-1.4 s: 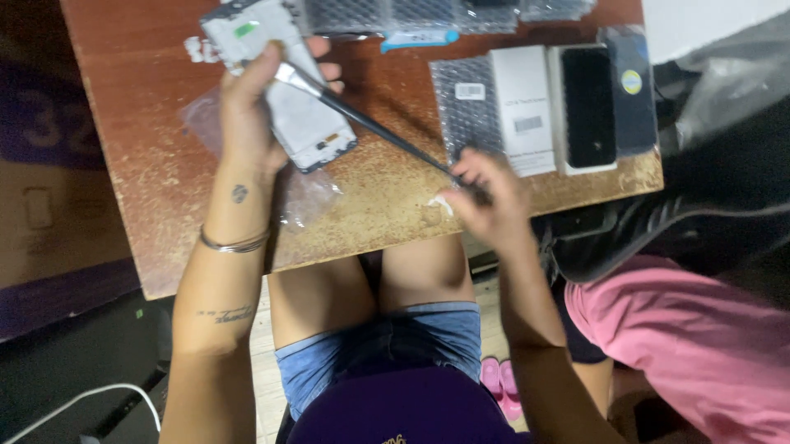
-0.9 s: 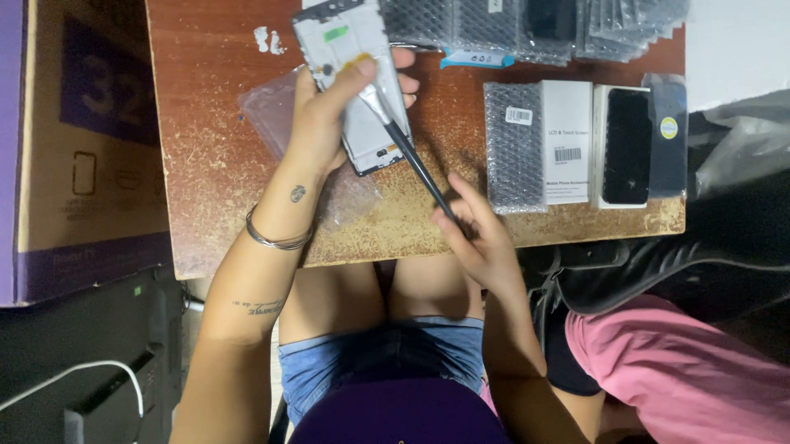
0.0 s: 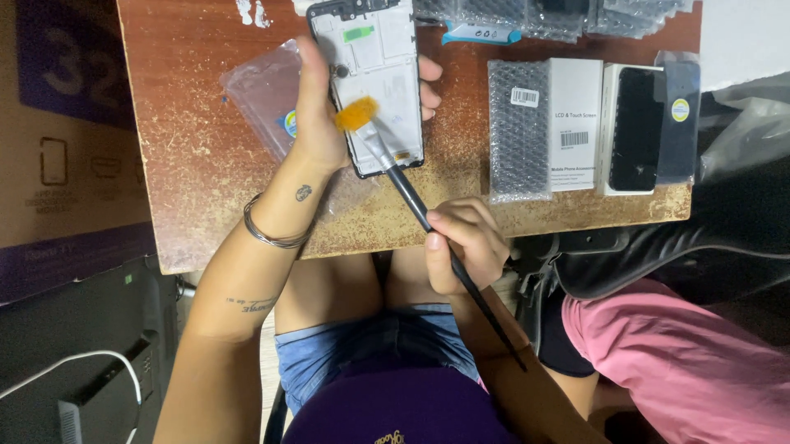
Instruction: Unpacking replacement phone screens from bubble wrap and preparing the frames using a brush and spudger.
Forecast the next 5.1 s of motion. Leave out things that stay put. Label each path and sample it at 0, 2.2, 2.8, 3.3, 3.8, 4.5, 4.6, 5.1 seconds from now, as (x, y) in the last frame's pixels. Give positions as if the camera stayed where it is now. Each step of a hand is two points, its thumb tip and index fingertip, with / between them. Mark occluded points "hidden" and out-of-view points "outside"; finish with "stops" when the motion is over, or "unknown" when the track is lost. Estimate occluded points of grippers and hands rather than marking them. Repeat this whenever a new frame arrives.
phone screen with frame: (372, 86) outside outside hidden outside outside outside outside
black brush with yellow bristles: (434, 232) (507, 2) (547, 97) (506, 170) (485, 138) (501, 186) (471, 227) (561, 156)
left hand: (297, 48)/(433, 73) outside unknown
right hand: (437, 234)/(435, 215) outside (540, 63)/(506, 42) (530, 167)/(502, 134) (509, 185)/(488, 141) (543, 250)/(508, 227) (522, 256)/(486, 244) (579, 214)/(557, 196)

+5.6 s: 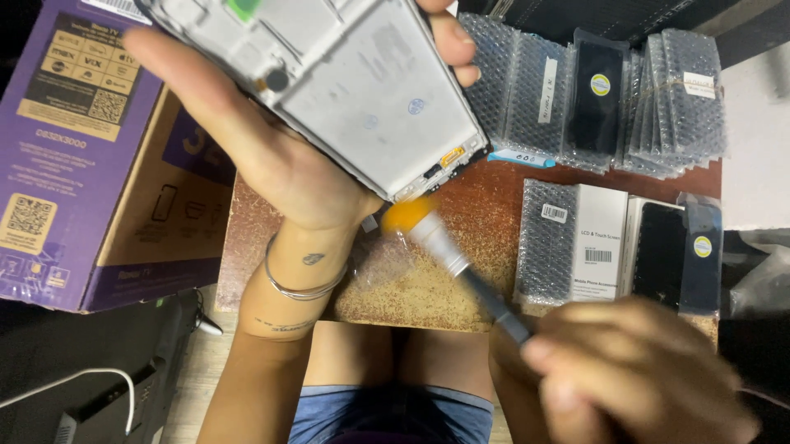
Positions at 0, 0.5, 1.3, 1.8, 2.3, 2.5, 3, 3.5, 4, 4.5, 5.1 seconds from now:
phone screen with frame: (346, 74) (411, 84) (484, 119) (486, 121) (488, 125) (485, 120) (495, 118) (500, 120) (503, 126) (554, 111) (473, 114)
black brush with yellow bristles: (525, 339) (561, 323) (606, 327) (631, 319) (692, 297) (661, 313) (637, 303) (676, 294) (628, 314) (670, 365) (688, 289)
left hand: (150, 71)/(443, 28) (261, 122)/(513, 49) (373, 150)/(555, 80) (396, 134)/(564, 85) (401, 91)/(557, 101) (386, 87)/(545, 124) (416, 94)/(558, 112) (403, 81)/(544, 95) (435, 80)/(565, 110) (458, 182)/(573, 49) (405, 128)/(462, 101)
right hand: (566, 370)/(539, 342) (619, 357)/(586, 318) (638, 393)/(629, 353) (665, 377)/(641, 336) (723, 358)/(708, 320) (717, 359)/(690, 322) (683, 338)/(666, 324) (661, 333)/(716, 365) (667, 379)/(641, 341) (712, 369)/(676, 373) (743, 356)/(723, 310)

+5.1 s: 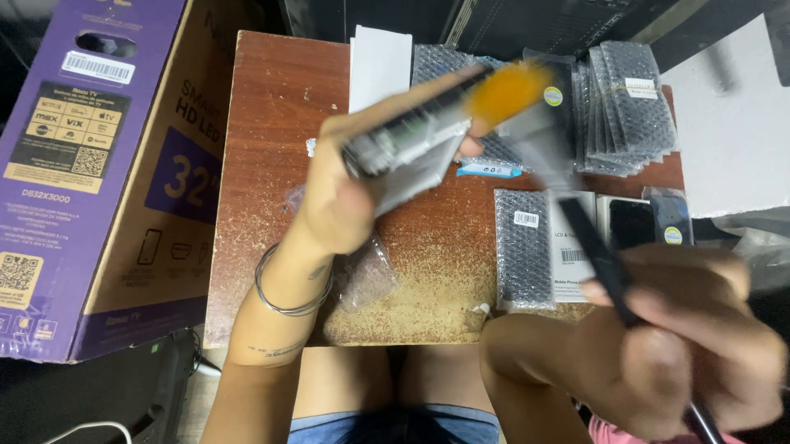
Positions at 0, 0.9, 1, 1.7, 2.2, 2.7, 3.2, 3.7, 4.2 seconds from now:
phone screen with frame: (413, 148) (274, 99) (268, 100) (354, 102) (370, 123) (377, 136) (380, 133) (387, 140) (384, 141)
black brush with yellow bristles: (614, 284) (479, 336) (516, 282) (488, 289) (546, 256) (487, 243) (488, 270) (448, 284) (456, 296)
left hand: (350, 167)/(408, 136) (119, 83)/(280, 14) (111, 86)/(263, 7) (307, 75)/(353, 17) (372, 86)/(332, 85) (222, 63)/(406, 39) (238, 63)/(406, 28) (242, 68)/(415, 35) (232, 67)/(395, 35)
right hand: (660, 338)/(646, 299) (506, 349)/(483, 320) (536, 295)/(515, 273) (514, 317)/(501, 292) (562, 283)/(556, 253) (480, 272)/(484, 244) (497, 298)/(488, 262) (475, 319)/(465, 282) (471, 330)/(465, 294)

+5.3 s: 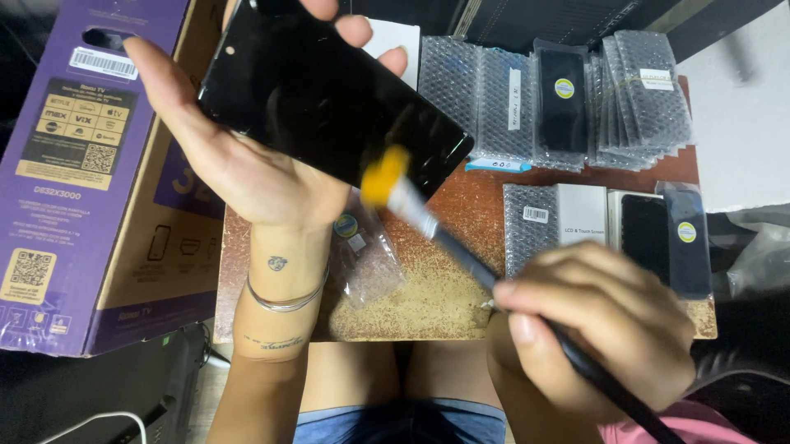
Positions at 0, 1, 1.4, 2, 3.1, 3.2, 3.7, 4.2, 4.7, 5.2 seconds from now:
phone screen with frame: (323, 96) (293, 99) (279, 104) (266, 117) (260, 153) (266, 164) (395, 152) (443, 167) (451, 179) (454, 184)
black brush with yellow bristles: (512, 302) (560, 330) (554, 311) (554, 313) (442, 286) (437, 275) (467, 253) stops
left hand: (133, 62)/outside (82, 82)/outside (43, 107)/outside (24, 143)/(102, 6) (31, 161)/(40, 35) (33, 172)/(30, 46) (233, 152)/(298, 40) (370, 187)/(375, 153) (450, 240)/(388, 166) (437, 225)/(402, 175)
right hand: (525, 303)/(511, 283) (580, 342)/(551, 317) (574, 318)/(546, 301) (585, 326)/(551, 309) (451, 248)/(422, 232) (446, 254)/(422, 241) (442, 246)/(490, 151) (443, 210)/(446, 176) (460, 213)/(466, 165) (455, 222)/(467, 164)

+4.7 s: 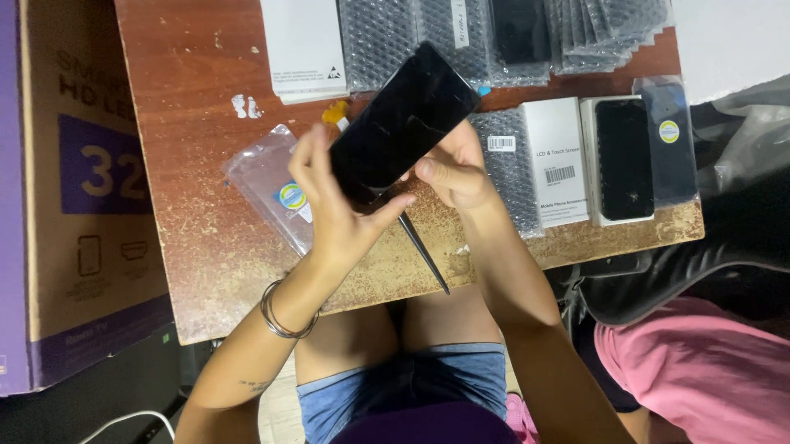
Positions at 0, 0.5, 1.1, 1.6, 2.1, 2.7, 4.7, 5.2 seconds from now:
phone screen with frame: (397, 126) (403, 132) (373, 133) (386, 190) (391, 192) (391, 178) (387, 137) (405, 128)
left hand: (412, 196)/(318, 125) (395, 181)/(338, 133) (351, 228)/(398, 165) (290, 252)/(404, 205) (304, 267)/(412, 206) (343, 282)/(405, 194) unknown
right hand: (415, 165)/(412, 106) (413, 175)/(412, 105) (458, 149)/(442, 99) (446, 157)/(435, 131) (443, 163)/(429, 133) (444, 165)/(417, 130) (450, 103)/(361, 109) (467, 99)/(376, 100)

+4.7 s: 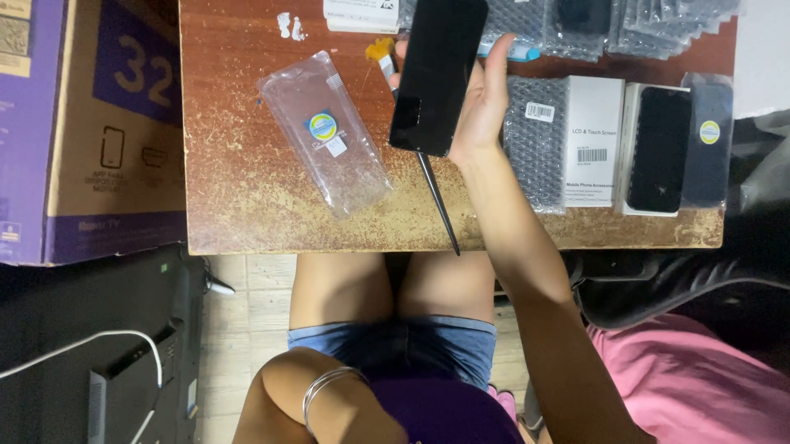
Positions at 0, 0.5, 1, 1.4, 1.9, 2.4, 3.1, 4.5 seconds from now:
phone screen with frame: (437, 72) (456, 67) (455, 86) (450, 75) (490, 58) (493, 52) (379, 100) (388, 103)
clear plastic sleeve with round sticker: (325, 132) (325, 132) (325, 132) (323, 117) (322, 114) (375, 117) (353, 133) (368, 120)
right hand: (510, 43)/(416, 38) (526, 44)/(432, 32) (524, 48)/(438, 37) (521, 47)/(483, 26) (548, 39)/(499, 9) (539, 43)/(487, 1) (393, 175)/(419, 63) (401, 129)/(450, 50)

